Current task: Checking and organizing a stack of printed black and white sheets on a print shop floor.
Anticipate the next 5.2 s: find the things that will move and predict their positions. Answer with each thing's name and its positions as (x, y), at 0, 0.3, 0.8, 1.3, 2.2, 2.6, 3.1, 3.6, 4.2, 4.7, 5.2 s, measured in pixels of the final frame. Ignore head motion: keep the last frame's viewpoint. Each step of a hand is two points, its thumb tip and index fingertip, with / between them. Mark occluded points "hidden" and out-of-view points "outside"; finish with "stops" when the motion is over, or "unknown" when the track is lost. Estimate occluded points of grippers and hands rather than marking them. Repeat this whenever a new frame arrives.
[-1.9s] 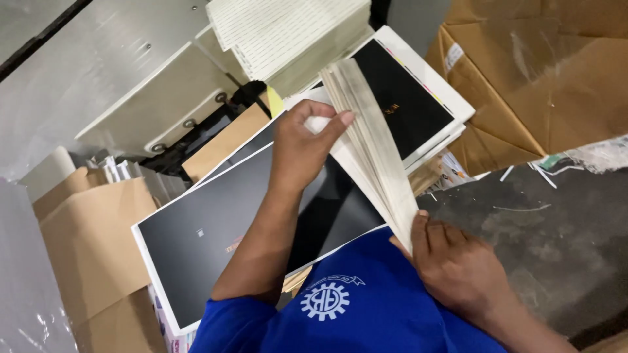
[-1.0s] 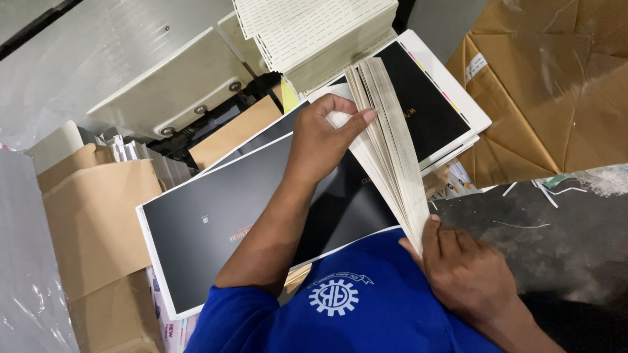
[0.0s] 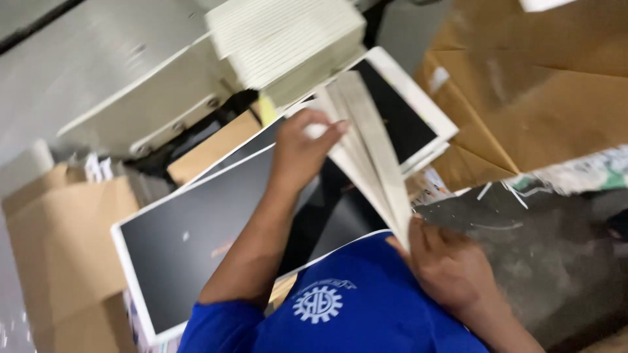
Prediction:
stack of black printed sheets with white borders: (277, 211) (264, 218) (266, 219) (278, 213) (303, 204) (313, 203) (308, 202) (295, 204) (295, 204) (294, 204) (301, 202)
left hand: (340, 126)/(325, 129) (342, 126)/(325, 130) (345, 125)/(330, 130) (340, 130)/(324, 132) (339, 132)/(327, 135) (341, 132)/(326, 136) (338, 132)/(324, 135) (332, 132)/(321, 136) (339, 130)/(327, 132) (333, 131)/(326, 132) (323, 140)/(327, 136)
right hand: (390, 253)/(409, 225) (388, 245)/(412, 217) (389, 246)/(413, 218) (416, 226)/(448, 199) (442, 189)/(452, 186) (445, 187)/(453, 181) (427, 207)/(431, 203) (397, 225)/(404, 225) (387, 237)/(394, 232) (387, 234)/(399, 232) (445, 191)/(456, 179)

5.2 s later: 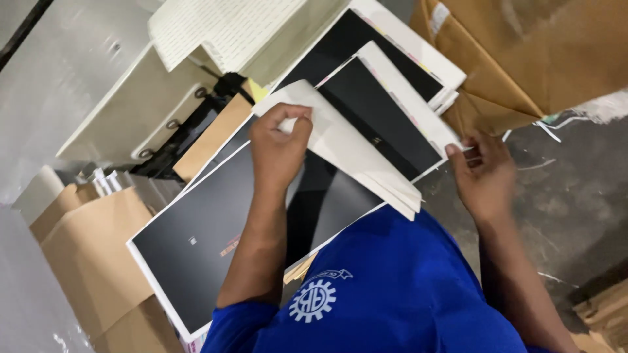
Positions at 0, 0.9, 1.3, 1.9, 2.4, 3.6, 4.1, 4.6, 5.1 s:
stack of black printed sheets with white borders: (296, 191) (308, 187) (307, 187) (285, 198) (281, 200) (264, 215) stops
left hand: (307, 120)/(311, 115) (309, 121)/(308, 121) (308, 122)/(313, 116) (320, 113)/(308, 127) (328, 116)/(309, 126) (316, 121)/(296, 98) (323, 117)/(308, 126) (324, 119)/(310, 128) (307, 122)/(305, 110)
right hand: (453, 152)/(465, 136) (448, 151)/(459, 167) (427, 159)/(461, 183) (394, 234)/(420, 230) (397, 232)/(423, 229) (399, 223)/(429, 224) (392, 234)/(419, 233) stops

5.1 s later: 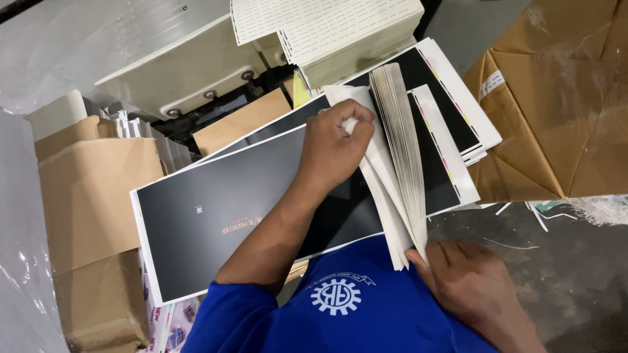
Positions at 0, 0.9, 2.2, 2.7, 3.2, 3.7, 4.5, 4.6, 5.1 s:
left hand: (372, 126)/(371, 116) (389, 128)/(367, 127) (382, 127)/(361, 130) (381, 127)/(361, 123) (390, 126)/(359, 126) (384, 128)/(358, 126) (383, 127)/(359, 126) (384, 126)/(359, 118) (388, 132)/(356, 126)
right hand: (413, 254)/(438, 260) (413, 254)/(439, 262) (409, 258)/(432, 259) (412, 257)/(435, 260) (405, 262)/(430, 266) (411, 258)/(435, 262) (413, 256)/(439, 261) (417, 254)/(441, 259) (402, 265)/(428, 267)

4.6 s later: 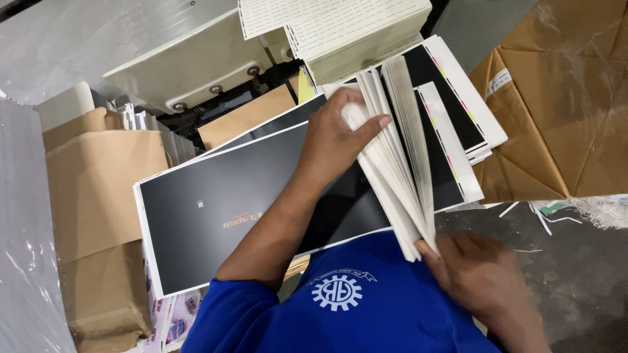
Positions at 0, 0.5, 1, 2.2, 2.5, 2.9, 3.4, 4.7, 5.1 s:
stack of black printed sheets with white borders: (304, 191) (303, 192) (304, 192) (312, 190) (317, 188) (347, 188) (354, 189) (334, 182) (329, 174)
left hand: (389, 120)/(364, 111) (394, 125)/(361, 120) (393, 124)/(362, 116) (382, 123)/(356, 65) (362, 126)/(359, 114) (307, 142)/(296, 104) (421, 92)/(420, 67) (410, 80)/(393, 87) (414, 102)/(391, 88)
right hand: (419, 249)/(444, 255) (405, 259)/(431, 262) (406, 255)/(433, 261) (415, 251)/(437, 253) (439, 257)/(461, 234) (367, 261)/(362, 195) (353, 272)/(332, 242) (425, 229)/(449, 234) (414, 233)/(440, 237)

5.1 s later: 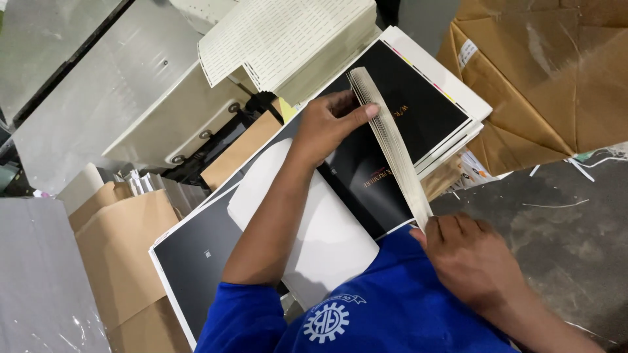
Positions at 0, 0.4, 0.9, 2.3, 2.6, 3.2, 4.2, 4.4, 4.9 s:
stack of black printed sheets with white borders: (312, 201) (311, 201) (308, 203) (304, 207) stops
left hand: (375, 110)/(355, 97) (372, 111)/(362, 98) (372, 113)/(350, 81) (374, 111)/(356, 111) (374, 112)/(356, 112) (367, 104)/(332, 72) (372, 110)/(357, 117) (372, 110)/(358, 116) (362, 104)/(354, 102)
right hand: (411, 240)/(438, 238) (414, 239)/(441, 237) (423, 233)/(449, 233) (419, 234)/(447, 239) (422, 232)/(448, 234) (436, 218)/(459, 224) (415, 236)/(441, 236) (417, 234)/(441, 233) (418, 232)/(441, 236)

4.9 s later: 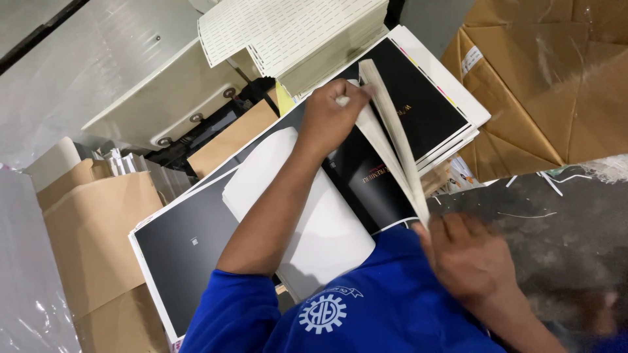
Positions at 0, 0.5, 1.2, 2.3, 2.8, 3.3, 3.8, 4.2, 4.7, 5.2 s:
left hand: (373, 95)/(363, 93) (381, 101)/(359, 106) (379, 102)/(358, 102) (378, 99)/(358, 108) (377, 100)/(355, 104) (375, 95)/(354, 108) (376, 98)/(357, 107) (377, 100)/(357, 107) (369, 97)/(359, 100) (376, 100)/(356, 107)
right hand: (418, 226)/(440, 231) (412, 232)/(436, 232) (423, 224)/(443, 224) (415, 231)/(434, 224) (425, 224)/(443, 222) (407, 237)/(431, 236) (414, 232)/(432, 223) stops

